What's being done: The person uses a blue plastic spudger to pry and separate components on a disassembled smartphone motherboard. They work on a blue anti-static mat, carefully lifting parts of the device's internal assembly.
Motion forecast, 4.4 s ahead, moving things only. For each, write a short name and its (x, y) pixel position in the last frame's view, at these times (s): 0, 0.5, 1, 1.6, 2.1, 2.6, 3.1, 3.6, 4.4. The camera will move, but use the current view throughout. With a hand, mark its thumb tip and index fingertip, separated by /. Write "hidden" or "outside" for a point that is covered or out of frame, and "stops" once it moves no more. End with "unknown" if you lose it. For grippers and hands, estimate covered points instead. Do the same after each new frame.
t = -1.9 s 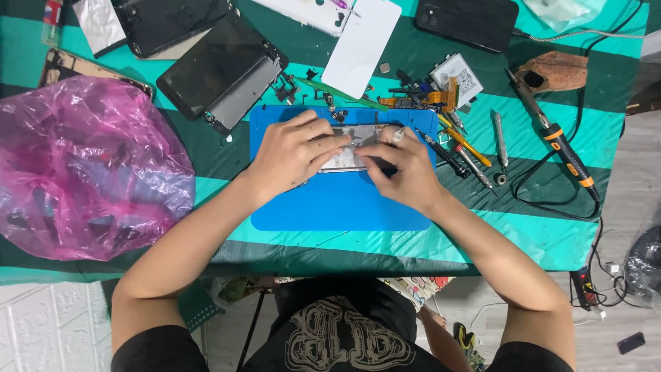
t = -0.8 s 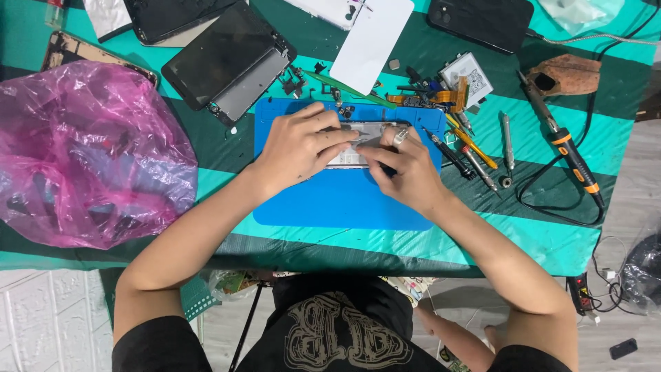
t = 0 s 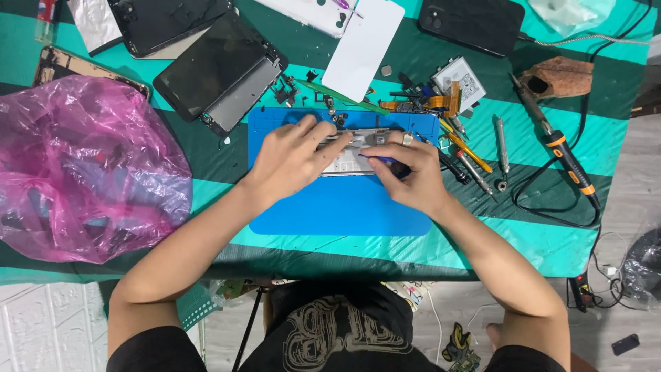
blue plastic spudger: (380, 159) (379, 163) (381, 179) (376, 162) (379, 147) (369, 137) stops
metal tweezers: hidden hidden hidden (336, 146) (342, 131) (337, 134) (335, 135) (335, 134) (338, 130)
left hand: (339, 146)/(345, 140) (353, 160)/(351, 150) (341, 152)/(332, 163) (340, 144)/(334, 137) (335, 139)/(343, 143) stops
right hand: (370, 157)/(361, 157) (367, 160)/(359, 154) (368, 170)/(356, 163) (374, 157)/(368, 158) (372, 149)/(379, 111) (362, 140)/(358, 107) (360, 144)/(353, 113) (361, 143)/(358, 113) (366, 139)/(361, 109)

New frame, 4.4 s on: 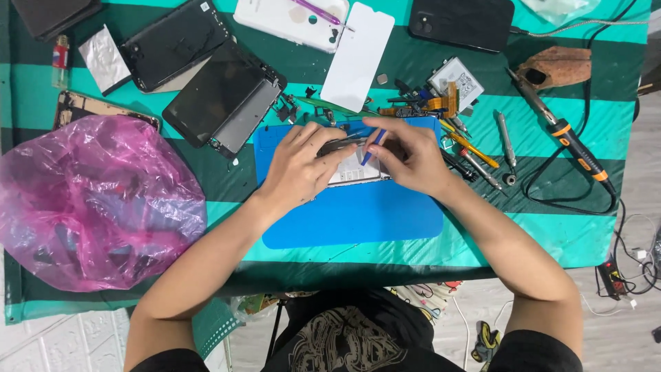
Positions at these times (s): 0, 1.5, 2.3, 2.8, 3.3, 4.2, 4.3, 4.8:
left hand: (338, 149)/(351, 152) (337, 149)/(355, 150) (337, 149)/(352, 151) (334, 152)/(352, 152) (335, 153)/(349, 152) (322, 150)/(344, 153) stops
right hand: (369, 147)/(362, 119) (372, 150)/(361, 127) (377, 156)/(365, 133) (380, 149)/(367, 133) (381, 138)/(371, 110) (375, 145)/(367, 122) (378, 144)/(369, 122) (370, 149)/(369, 114)

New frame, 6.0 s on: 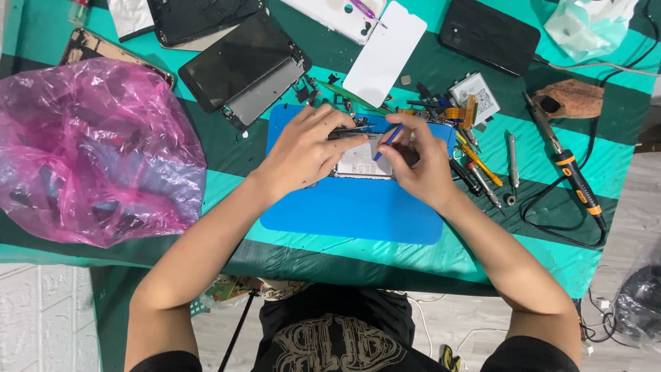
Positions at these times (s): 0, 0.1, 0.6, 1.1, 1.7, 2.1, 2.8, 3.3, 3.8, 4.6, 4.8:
blue plastic spudger: (388, 143) (385, 145) (388, 145) (386, 148) (390, 146) (386, 150) (386, 148) (387, 148) (387, 149) (380, 161) (377, 164)
left hand: (339, 139)/(359, 145) (339, 139)/(359, 144) (338, 139)/(360, 145) (340, 140)/(360, 145) (341, 140)/(359, 145) (341, 138)/(359, 144) (341, 139)/(359, 144) (341, 139)/(359, 145) (339, 138)/(358, 143) (362, 154)/(362, 155) (364, 152)/(358, 155)
right hand: (383, 146)/(390, 119) (380, 150)/(387, 126) (381, 147)/(388, 122) (379, 151)/(386, 129) (381, 147)/(389, 127) (379, 153)/(385, 133) (379, 151)/(383, 129) (381, 151)/(383, 129) (381, 153)/(383, 130) (371, 168)/(393, 165) (370, 171)/(382, 157)

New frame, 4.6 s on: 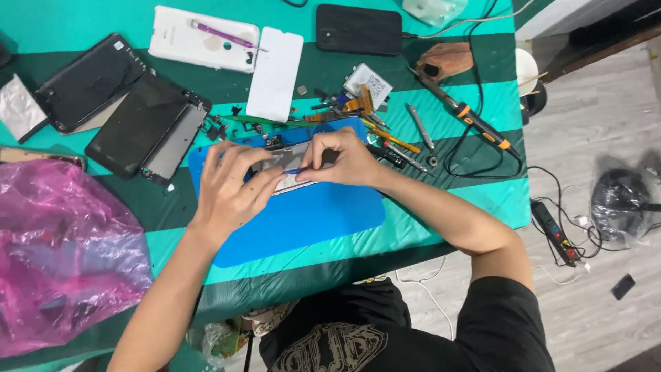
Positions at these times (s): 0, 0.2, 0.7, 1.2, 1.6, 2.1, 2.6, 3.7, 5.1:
blue plastic spudger: (299, 170) (299, 173) (318, 159) (309, 149) (307, 157) stops
metal tweezers: (267, 152) (267, 152) (265, 151) (260, 153) (253, 154) stops
left hand: (281, 170)/(280, 171) (281, 167)/(277, 172) (259, 155)/(253, 162) (274, 164)/(269, 170) (279, 168)/(272, 174) (284, 171)/(280, 177) (293, 184)/(284, 176) stops
right hand: (295, 179)/(313, 170) (296, 182)/(301, 166) (298, 166)/(302, 161) (303, 154)/(299, 125) (303, 166)/(285, 135) (304, 158)/(288, 125) (302, 158)/(287, 126) (304, 160)/(289, 125) (303, 161)/(288, 134)

